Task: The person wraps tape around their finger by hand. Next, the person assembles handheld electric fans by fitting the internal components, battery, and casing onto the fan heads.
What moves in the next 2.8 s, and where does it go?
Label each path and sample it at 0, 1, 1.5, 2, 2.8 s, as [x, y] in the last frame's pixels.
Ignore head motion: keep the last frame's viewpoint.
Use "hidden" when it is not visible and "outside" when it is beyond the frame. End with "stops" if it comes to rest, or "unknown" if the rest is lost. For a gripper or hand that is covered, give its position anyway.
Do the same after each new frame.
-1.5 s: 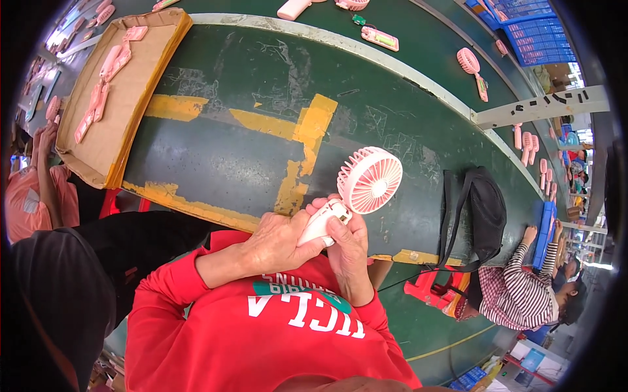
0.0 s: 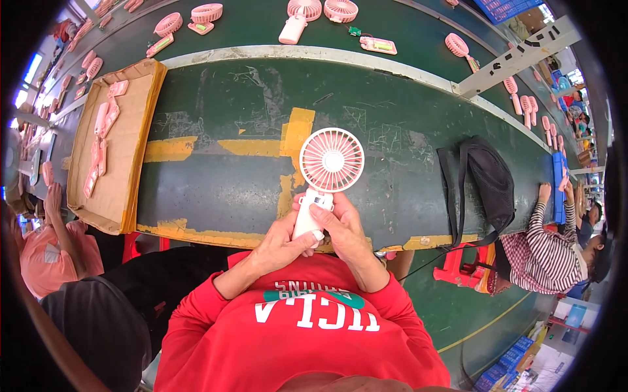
pink handheld fan: [325, 182] [322, 178] [321, 176] [321, 175] [321, 167]

